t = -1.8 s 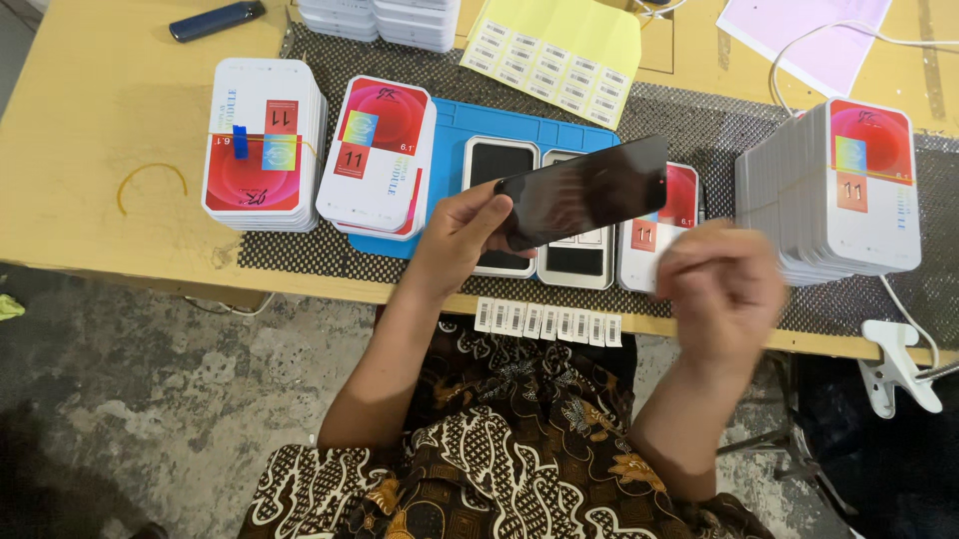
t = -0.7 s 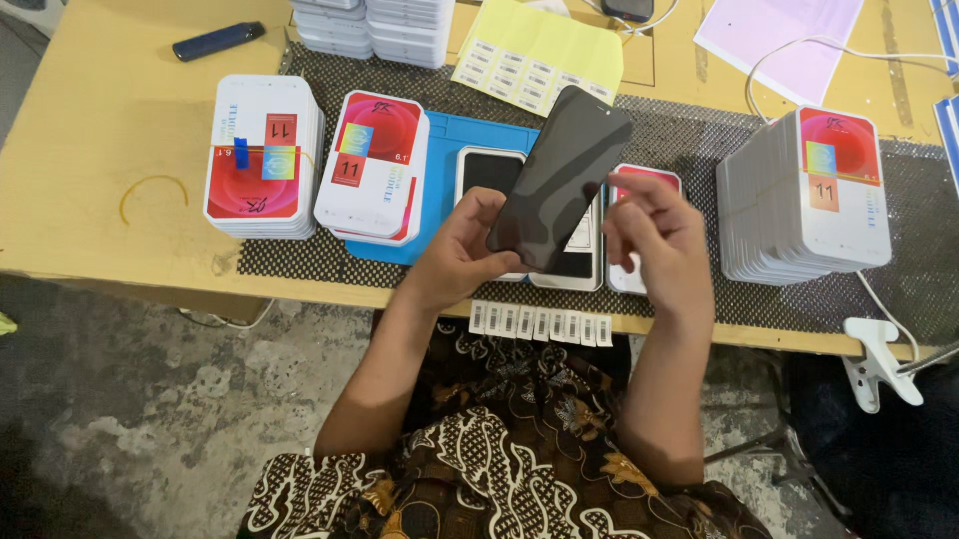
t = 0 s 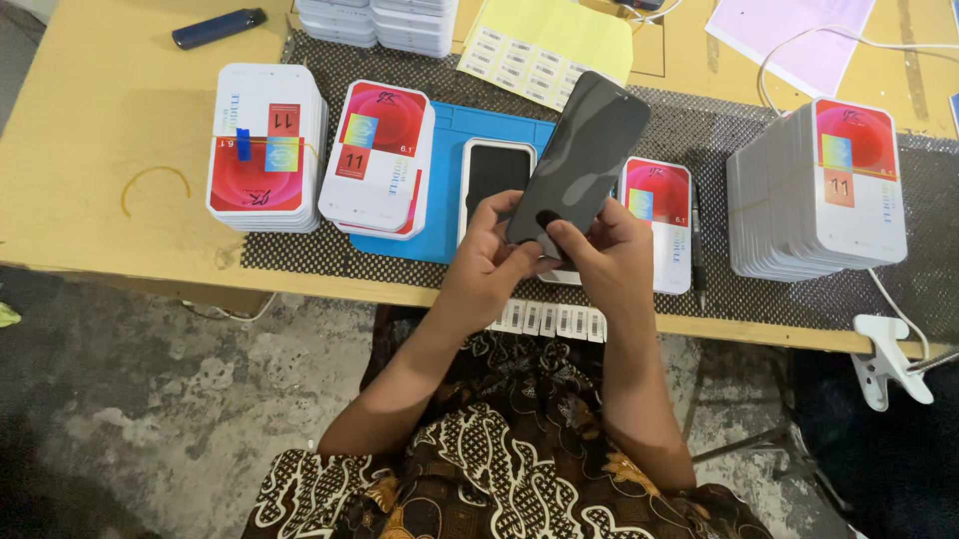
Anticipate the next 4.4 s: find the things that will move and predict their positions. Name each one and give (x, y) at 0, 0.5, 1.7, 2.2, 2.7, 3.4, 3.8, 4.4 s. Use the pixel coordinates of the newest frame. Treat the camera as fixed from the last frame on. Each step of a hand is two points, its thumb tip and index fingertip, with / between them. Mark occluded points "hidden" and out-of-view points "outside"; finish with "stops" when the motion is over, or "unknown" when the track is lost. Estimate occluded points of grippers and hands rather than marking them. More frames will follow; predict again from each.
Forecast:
black phone screen assembly: (578, 168) (587, 174) (582, 212) (545, 236) (545, 239) (563, 246) (568, 250) (576, 253)
left hand: (534, 251)/(534, 209) (534, 257)/(547, 205) (532, 269)/(537, 243) (524, 250)/(534, 216) (502, 250)/(523, 228) (501, 263)/(522, 243) (521, 262)/(550, 246) (537, 265)/(569, 252)
right hand: (556, 230)/(566, 223) (545, 259)/(579, 244) (566, 263)/(567, 247) (542, 296)/(540, 267) (549, 300)/(548, 269) (550, 285)/(549, 277) (574, 272)/(562, 282) (566, 281)/(565, 267)

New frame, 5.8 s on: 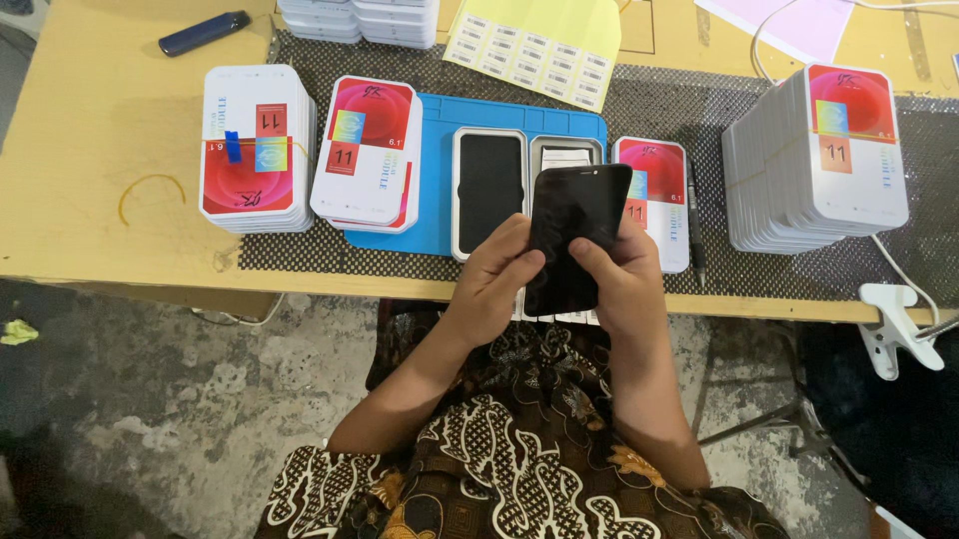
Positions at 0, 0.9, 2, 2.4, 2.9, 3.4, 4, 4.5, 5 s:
black phone screen assembly: (575, 240) (567, 237) (577, 233) (576, 234) (578, 238) (541, 268) (541, 249) (724, 109) (861, 97)
left hand: (533, 257)/(564, 239) (526, 247)/(555, 215) (553, 262)/(569, 245) (552, 259)/(564, 252) (551, 257)/(566, 244) (534, 229)/(531, 176) (484, 178)/(544, 162) (600, 234)/(620, 187) (635, 259)/(667, 189)
right hand: (576, 250)/(580, 228) (645, 234)/(589, 215) (589, 237)/(589, 215) (641, 222)/(596, 196) (654, 219)/(592, 193) (568, 262)/(554, 240) (575, 247)/(562, 219) (814, 133)/(774, 95) outside

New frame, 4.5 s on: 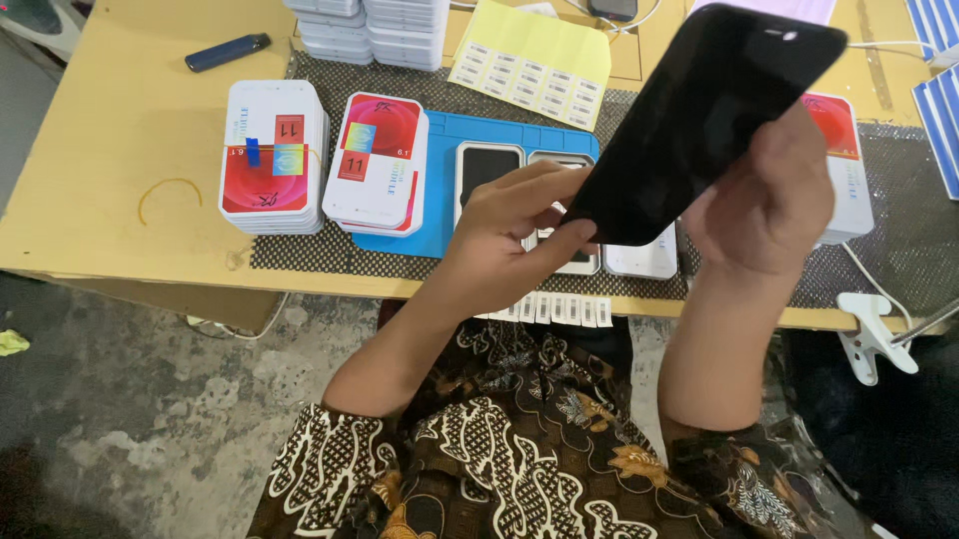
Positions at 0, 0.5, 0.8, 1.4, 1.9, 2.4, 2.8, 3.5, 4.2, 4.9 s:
black phone screen assembly: (697, 123) (798, 104) (785, 112) (780, 113) (768, 133) (749, 141) (732, 144) (709, 135) (682, 138) (669, 142)
left hand: (592, 232)/(609, 189) (623, 247)/(648, 183) (605, 234)/(635, 171) (602, 247)/(627, 181) (604, 281)/(627, 217) (584, 288)/(603, 228) (579, 282)/(599, 225) (571, 271)/(587, 212) (556, 263)/(573, 206) (558, 258)/(570, 200)
right hand: (773, 144)/(739, 113) (946, 151)/(890, 18) (916, 226)/(878, 65) (918, 163)/(875, 69) (857, 124)/(782, 88) (850, 155)/(834, 50) (833, 165)/(800, 87) (816, 150)/(776, 75) (776, 153)/(732, 98) (767, 159)/(731, 78)

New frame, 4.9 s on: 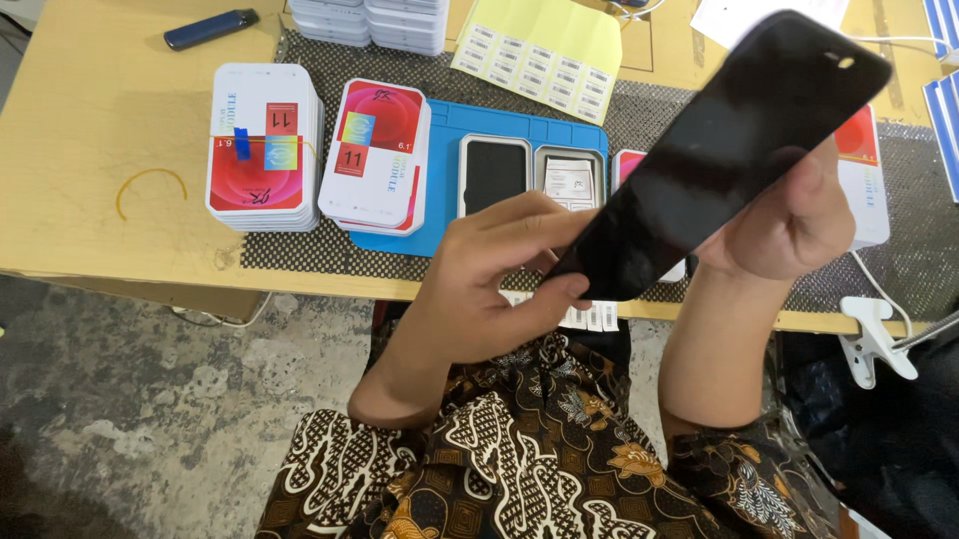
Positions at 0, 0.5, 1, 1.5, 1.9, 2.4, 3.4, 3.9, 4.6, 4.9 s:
black phone screen assembly: (713, 159) (664, 153) (604, 187) (556, 196) (557, 196) (555, 195) (548, 200) (554, 205) stops
white barcode sticker: (610, 316) (610, 316) (610, 316) (610, 316) (610, 316) (610, 316) (610, 316) (610, 316) (621, 311) (577, 235)
left hand: (589, 284)/(606, 223) (576, 231)/(605, 166) (564, 202)/(608, 219) (540, 221)/(562, 191) (542, 218)/(558, 184) (542, 224)/(554, 214) (544, 227)/(556, 198) (550, 229)/(564, 215) (540, 240)/(555, 220) (540, 238)/(556, 218)
right hand: (813, 176)/(780, 86) (765, 134)/(725, 26) (651, 152)/(656, 112) (624, 156)/(626, 124) (622, 158)/(637, 124) (605, 152)/(628, 119) (563, 272)/(568, 264) (635, 355)/(623, 337) (641, 338)/(624, 325) (568, 243)/(589, 212)

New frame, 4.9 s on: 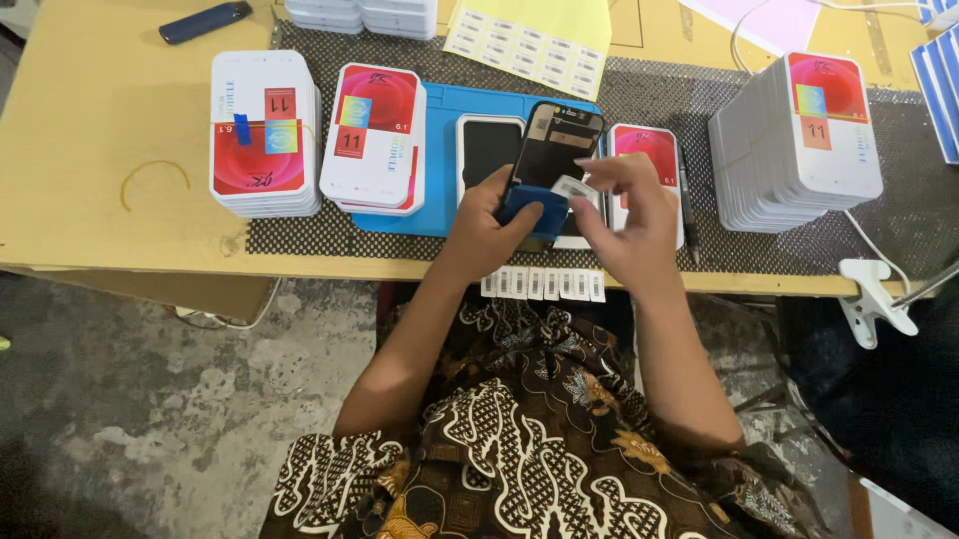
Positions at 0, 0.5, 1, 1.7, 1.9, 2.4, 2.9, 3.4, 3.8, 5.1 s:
black phone screen assembly: (547, 177) (547, 172) (563, 190) (543, 176) (544, 177) (549, 178) (552, 185) stops
white barcode sticker: (575, 192) (549, 163) (553, 162) (558, 159) (561, 162) (561, 165) stops
black and clear pen: (688, 205) (688, 205) (688, 205) (693, 197) (695, 208) (762, 278) (677, 220) (658, 215) stops
left hand: (539, 205)/(555, 184) (538, 204)/(547, 190) (551, 225)/(557, 205) (546, 197)/(553, 189) (545, 200)/(554, 191) (559, 219)/(565, 188) (541, 217)/(544, 173) (541, 214)/(544, 166) (543, 216)/(548, 168) (544, 220)/(548, 168)
right hand: (568, 206)/(587, 174) (539, 174)/(560, 140) (540, 175)/(620, 79) (691, 237)/(701, 218) (692, 256)/(701, 231) (689, 270)/(713, 265) (585, 210)/(602, 203) (572, 194)/(584, 199) (572, 194)/(587, 199) (580, 195)/(595, 204)

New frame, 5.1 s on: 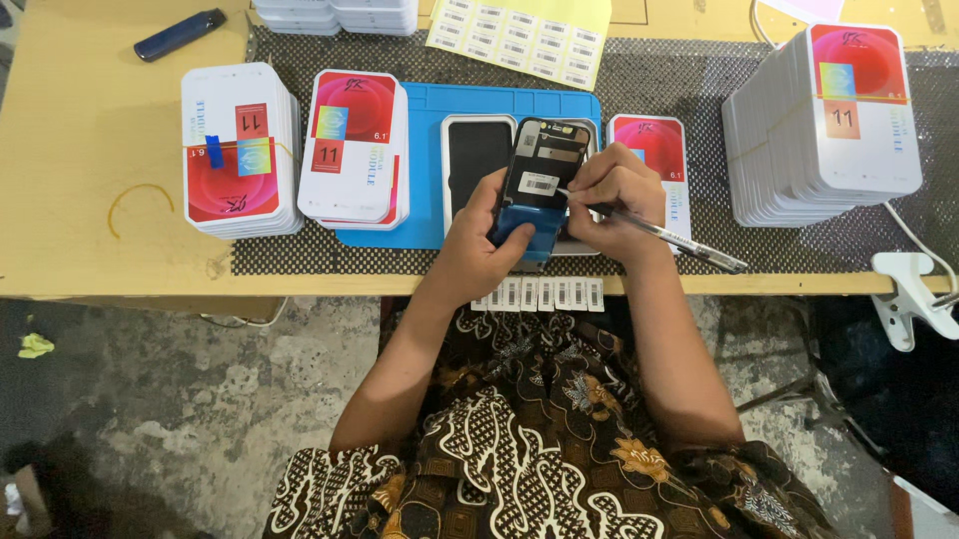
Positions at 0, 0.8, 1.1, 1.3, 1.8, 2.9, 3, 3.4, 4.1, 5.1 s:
black phone screen assembly: (538, 193) (536, 193) (534, 194) (532, 196) (537, 199) (504, 160) (508, 163) (525, 168) (483, 169) (473, 186)
white barcode sticker: (538, 184) (536, 184) (535, 182) (533, 184) (536, 187) (497, 142) (505, 147) hidden hidden hidden
black and clear pen: (653, 231) (700, 199) (700, 201) (695, 206) (692, 213) stops
left hand: (529, 230)/(529, 174) (530, 235)/(526, 179) (533, 237)/(525, 177) (533, 240)/(527, 180) (515, 222)/(528, 176) (517, 228)/(491, 147) (528, 242)/(488, 154) (507, 219)/(509, 150) (445, 195)/(458, 154) (461, 236)/(473, 203)
right hand: (567, 200)/(583, 210) (657, 233)/(673, 206) (691, 230)/(708, 216) (697, 228)/(715, 215) (566, 293)/(562, 234) (506, 272)/(511, 222) (513, 254)/(517, 207) (554, 243)/(552, 201) (511, 238)/(519, 206) (513, 244)/(492, 212)

